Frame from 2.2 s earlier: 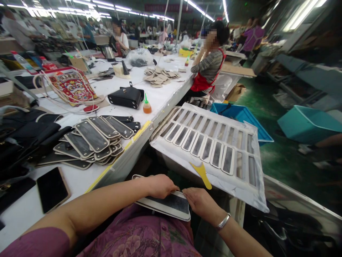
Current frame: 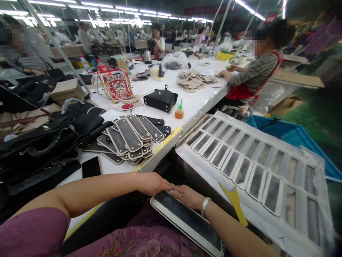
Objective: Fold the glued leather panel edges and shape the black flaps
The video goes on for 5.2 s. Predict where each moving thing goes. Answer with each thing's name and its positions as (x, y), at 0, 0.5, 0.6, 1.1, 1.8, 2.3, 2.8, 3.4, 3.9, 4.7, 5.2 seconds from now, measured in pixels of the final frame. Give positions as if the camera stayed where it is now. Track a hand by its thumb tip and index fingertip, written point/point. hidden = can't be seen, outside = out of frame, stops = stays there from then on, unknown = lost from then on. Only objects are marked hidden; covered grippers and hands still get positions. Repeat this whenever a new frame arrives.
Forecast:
black leather bag with cream-edged panel: (186, 223) (192, 226) (191, 227) (198, 230) (190, 226) (191, 226) (190, 227) (188, 226) (187, 226) (182, 221) (183, 219)
left hand: (162, 192)/(174, 193) (161, 194)/(170, 194) (160, 194)/(170, 194) (175, 217)/(180, 206) (201, 247)/(198, 250) (205, 249)/(199, 250) (202, 240)/(203, 233) (185, 229)/(180, 228) (166, 215)/(163, 215) (151, 201)/(152, 203) (151, 198)/(151, 201)
right hand: (169, 192)/(165, 195) (174, 191)/(168, 197) (171, 190)/(166, 196) (205, 213)/(197, 202) outside outside outside/(218, 253) outside/(195, 240) (188, 249)/(181, 228) (166, 229)/(161, 210) (157, 217)/(155, 199)

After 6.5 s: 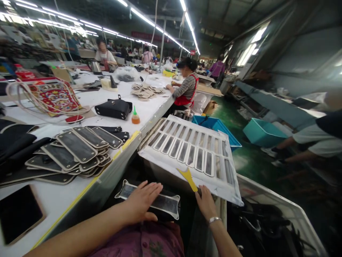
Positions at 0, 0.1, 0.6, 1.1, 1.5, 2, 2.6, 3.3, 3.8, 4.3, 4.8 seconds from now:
black leather bag with cream-edged panel: (149, 201) (150, 200) (151, 198) (151, 200) (154, 195) (152, 201) (150, 202) (150, 204) (151, 208) (152, 202) (151, 205)
yellow forked plastic tool: (189, 178) (188, 179) (191, 172) (196, 203) (191, 209) (188, 213) (183, 207) (181, 209) (179, 216) (198, 222) (187, 207)
left hand: (152, 218)/(159, 188) (162, 225)/(169, 192) (166, 220)/(172, 193) (169, 222)/(174, 195) (170, 202)/(176, 192) (174, 171)/(173, 179) (175, 175)/(179, 190) (170, 192)/(175, 197) (172, 200)/(175, 197) (176, 197)/(176, 203) (175, 201)/(175, 203)
right hand: (197, 193)/(199, 186) (192, 190)/(194, 183) (191, 177)/(193, 176) (203, 199)/(205, 209) (197, 199)/(200, 209) (180, 192)/(184, 198) (174, 186)/(178, 192) (172, 189)/(174, 194) (173, 194)/(173, 198) (189, 198)/(194, 213) (187, 187)/(190, 199)

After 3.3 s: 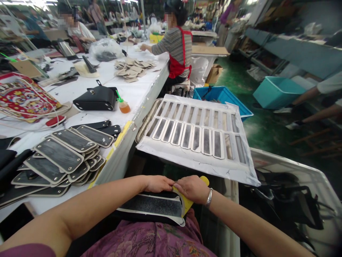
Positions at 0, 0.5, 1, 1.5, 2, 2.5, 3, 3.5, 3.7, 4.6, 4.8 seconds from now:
black leather bag with cream-edged panel: (151, 207) (153, 209) (153, 204) (153, 207) (155, 208) (154, 206) (151, 204) (149, 203) (147, 202) (145, 197) (145, 203)
yellow forked plastic tool: (189, 199) (189, 208) (210, 215) (198, 201) (208, 193) (214, 241) (202, 241) (199, 237) (198, 236) (188, 231) (185, 229)
left hand: (172, 191)/(180, 194) (176, 198)/(181, 191) (180, 195)/(182, 199) (180, 198)/(180, 198) (177, 206)/(183, 197) (180, 232)/(186, 190) (175, 226)/(188, 192) (177, 220)/(191, 193) (175, 219)/(189, 194) (166, 215)/(183, 191) (169, 219)/(181, 191)
right hand: (175, 185)/(179, 188) (177, 191)/(178, 193) (196, 193)/(204, 208) (192, 182)/(197, 194) (206, 179)/(199, 190) (208, 224)/(201, 221) (195, 236)/(191, 224) (190, 227)/(187, 222) (187, 225)/(186, 222) unknown

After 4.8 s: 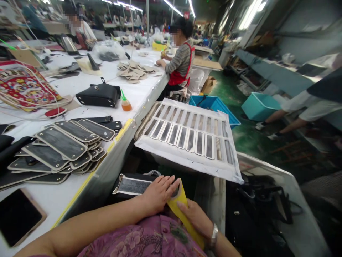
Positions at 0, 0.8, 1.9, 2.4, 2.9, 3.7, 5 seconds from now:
black leather bag with cream-edged panel: (146, 189) (147, 185) (138, 186) (132, 184) (132, 184) (132, 182) (143, 187)
yellow forked plastic tool: (182, 208) (187, 173) (135, 172) (124, 165) (125, 166) (127, 164) (149, 175)
left hand: (167, 204)/(178, 178) (171, 202)/(175, 181) (105, 172)/(124, 171) (99, 174)/(125, 172) unknown
right hand: (180, 199)/(180, 204) (177, 174)/(178, 172) (129, 164)/(135, 166) (106, 166)/(117, 167) (108, 170)/(118, 169) (110, 169)/(119, 170) (143, 167)/(146, 172)

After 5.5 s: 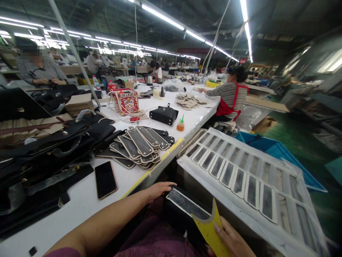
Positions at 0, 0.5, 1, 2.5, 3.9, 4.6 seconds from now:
black leather bag with cream-edged panel: (190, 211) (196, 218) (203, 216) (201, 209) (193, 213) (202, 216)
yellow forked plastic tool: (214, 231) (204, 240) (186, 226) (165, 206) (224, 227) (252, 240)
left hand: (172, 191)/(178, 185) (172, 188)/(173, 192) (170, 179)/(179, 184) (168, 179)/(175, 182) (167, 181)/(174, 183) (173, 201)/(173, 183)
right hand: (214, 221)/(208, 214) (205, 242)/(200, 234) (182, 217)/(181, 216) (165, 201)/(157, 213) (220, 225)/(213, 227) (232, 236)/(227, 238)

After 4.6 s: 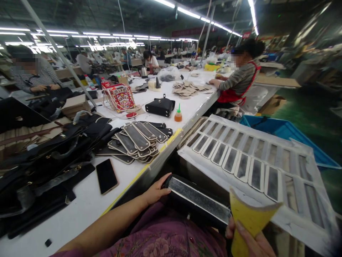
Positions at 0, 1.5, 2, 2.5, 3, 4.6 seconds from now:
black leather bag with cream-edged panel: (199, 203) (198, 205) (197, 206) (195, 204) (195, 202) (172, 180)
yellow forked plastic tool: (248, 222) (168, 171) (266, 242) (246, 236) (246, 228) hidden
left hand: (170, 191)/(171, 174) (165, 190)/(168, 178) (189, 218)/(196, 188) (209, 230)/(213, 197) (224, 238)/(231, 208) (147, 151)/(142, 139)
right hand: (228, 220)/(224, 222) (164, 164)/(164, 172) (246, 231)/(249, 230) (233, 232)/(232, 228) (236, 221)/(232, 220) unknown

